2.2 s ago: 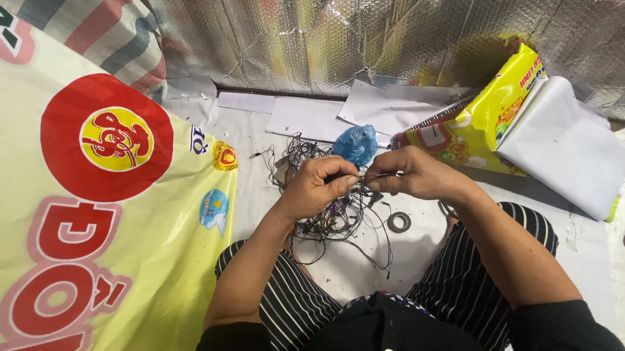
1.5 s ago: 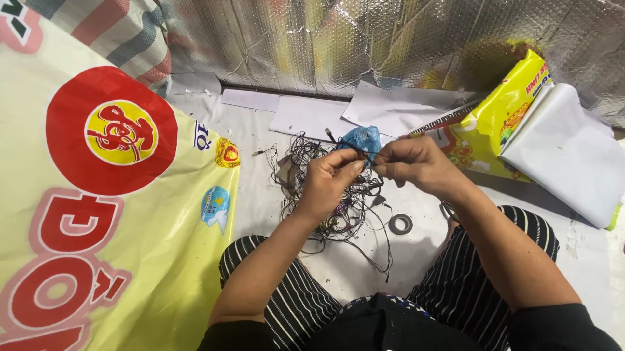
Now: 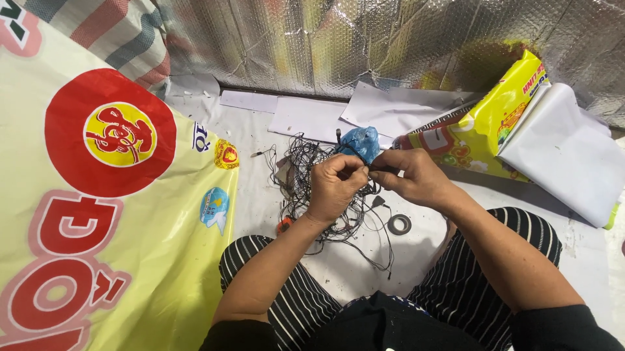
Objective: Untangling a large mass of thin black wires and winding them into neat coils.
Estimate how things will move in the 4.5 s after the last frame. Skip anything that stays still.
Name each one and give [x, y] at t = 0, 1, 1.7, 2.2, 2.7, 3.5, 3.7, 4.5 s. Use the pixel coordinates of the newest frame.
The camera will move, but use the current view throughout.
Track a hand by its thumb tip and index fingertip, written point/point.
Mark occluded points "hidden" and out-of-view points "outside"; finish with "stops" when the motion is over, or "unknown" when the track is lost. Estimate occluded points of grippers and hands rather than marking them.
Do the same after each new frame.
black string-light wire: [369, 170] [368, 163] [369, 165] [370, 163] [370, 163] [370, 159] [370, 158] [368, 147]
left hand: [368, 171]/[366, 171] [361, 160]/[361, 160] [358, 158]/[360, 161] [363, 158]/[361, 164] [360, 155]/[359, 162] [364, 154]/[362, 167] [369, 154]/[366, 169] [363, 138]/[362, 149]
right hand: [372, 176]/[370, 174] [376, 167]/[372, 166] [376, 170]/[371, 168] [381, 168]/[374, 168] [387, 178]/[388, 179] [376, 151]/[374, 150] [374, 148]/[375, 147] [372, 147]/[377, 146]

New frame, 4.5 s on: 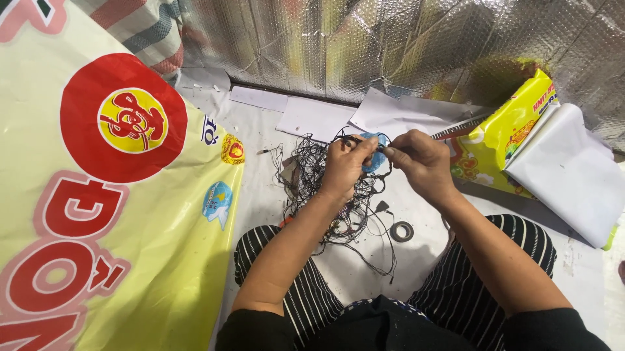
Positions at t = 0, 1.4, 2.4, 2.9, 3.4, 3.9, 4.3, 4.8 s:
black string-light wire: [380, 149] [372, 152] [366, 146] [363, 139] [370, 104] [375, 75] [384, 92] [378, 96]
left hand: [375, 140]/[374, 150] [367, 146]/[370, 148] [360, 129]/[365, 135] [369, 126]/[373, 117] [328, 141]/[333, 139] [334, 121]/[358, 131] [324, 128]/[334, 133] [316, 140]/[325, 135]
right hand: [385, 149]/[389, 149] [380, 150]/[374, 156] [374, 140]/[375, 147] [365, 144]/[369, 134] [403, 116]/[402, 115] [409, 91]/[411, 91] [430, 86]/[431, 90] [436, 85]/[436, 87]

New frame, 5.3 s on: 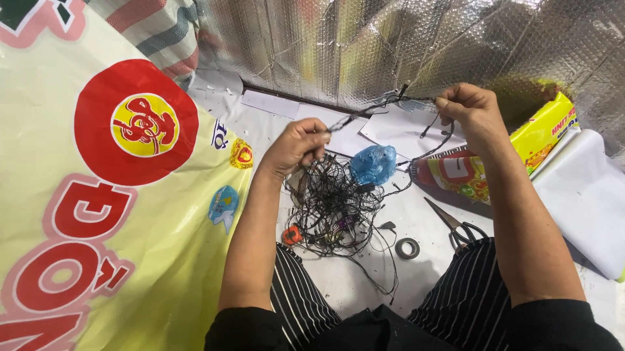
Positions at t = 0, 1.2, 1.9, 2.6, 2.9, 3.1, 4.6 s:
black string-light wire: [387, 102] [387, 113] [388, 109] [382, 116] [369, 132] stops
left hand: [327, 136]/[331, 137] [339, 149]/[342, 142] [336, 142]/[343, 140] [330, 129]/[338, 134] [324, 126]/[332, 134] [330, 129]/[338, 140] [342, 129]/[352, 138]
right hand: [438, 102]/[441, 103] [433, 107]/[435, 109] [441, 100]/[443, 99] [430, 117]/[428, 120] [407, 145]/[405, 150] [406, 147]/[403, 135] [375, 157]/[378, 156]

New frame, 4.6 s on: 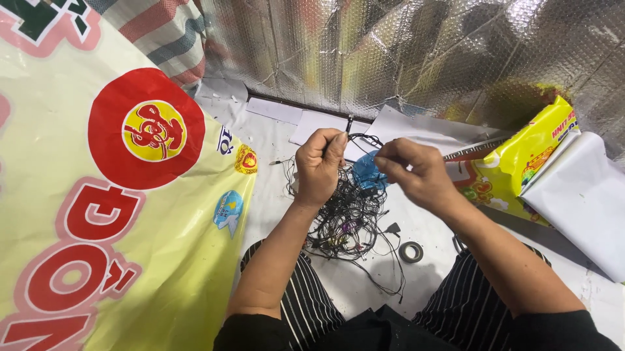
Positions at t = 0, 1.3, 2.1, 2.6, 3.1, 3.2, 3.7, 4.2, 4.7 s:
black string-light wire: [367, 138] [370, 142] [362, 151] [358, 150] [370, 157] stops
left hand: [342, 136]/[351, 144] [360, 150]/[368, 149] [350, 149]/[361, 150] [345, 148]/[355, 148] [361, 155]/[367, 160] [361, 154]/[368, 160] [361, 158]/[369, 160] [367, 163]/[371, 161] [360, 160]/[367, 161]
right hand: [374, 162]/[377, 161] [387, 150]/[384, 146] [369, 163]/[365, 154] [388, 168]/[367, 158] [375, 162]/[380, 154] [377, 159]/[375, 149] [378, 156]/[378, 147] [387, 155]/[393, 120] [389, 154]/[382, 142]

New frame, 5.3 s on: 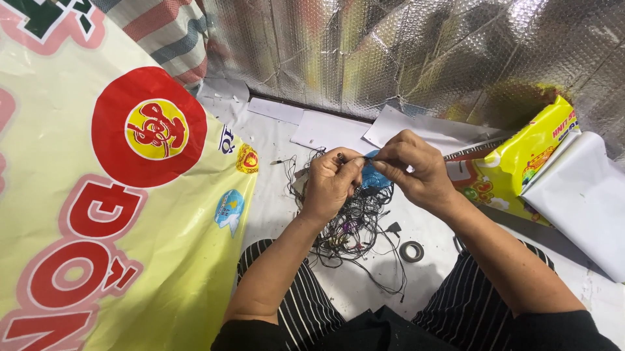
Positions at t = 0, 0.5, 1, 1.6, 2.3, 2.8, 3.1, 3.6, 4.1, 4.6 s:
black string-light wire: [368, 160] [371, 165] [373, 167] [375, 170] [373, 164] [371, 165] [371, 169] [374, 183] [377, 187] [377, 180]
left hand: [360, 161]/[365, 164] [361, 165]/[366, 162] [366, 168]/[370, 166] [368, 172]/[371, 168] [367, 168]/[370, 165] [368, 169]/[365, 170] [369, 171]/[365, 171] [368, 189]/[363, 185] [370, 194]/[366, 185] [368, 184]/[367, 181]
right hand: [375, 164]/[376, 159] [377, 173]/[380, 176] [379, 173]/[383, 176] [381, 169]/[386, 174] [381, 162]/[382, 168] [375, 162]/[376, 166] [377, 172]/[376, 163] [376, 191]/[375, 174] [378, 196]/[382, 181] [381, 180]/[381, 177]

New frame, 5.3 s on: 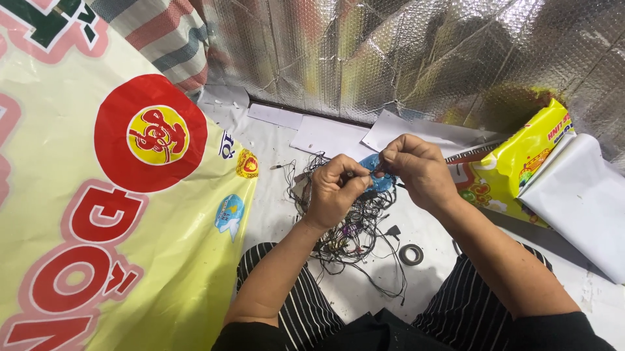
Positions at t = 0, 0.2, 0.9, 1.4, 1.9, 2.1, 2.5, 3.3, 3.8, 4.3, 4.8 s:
left hand: [366, 178]/[366, 177] [363, 175]/[364, 172] [376, 175]/[375, 188] [368, 166]/[371, 180] [362, 164]/[369, 176] [361, 166]/[366, 180] [364, 168]/[365, 183] [363, 162]/[371, 157] [365, 167]/[367, 164] [365, 165]/[368, 180] [369, 171]/[376, 182]
right hand: [384, 154]/[386, 158] [380, 152]/[382, 157] [375, 161]/[378, 163] [389, 159]/[381, 151] [370, 169]/[372, 167] [370, 168]/[371, 171] [367, 170]/[360, 157] [377, 165]/[373, 150] [383, 172]/[378, 152] [372, 175]/[369, 167] [376, 169]/[376, 170]

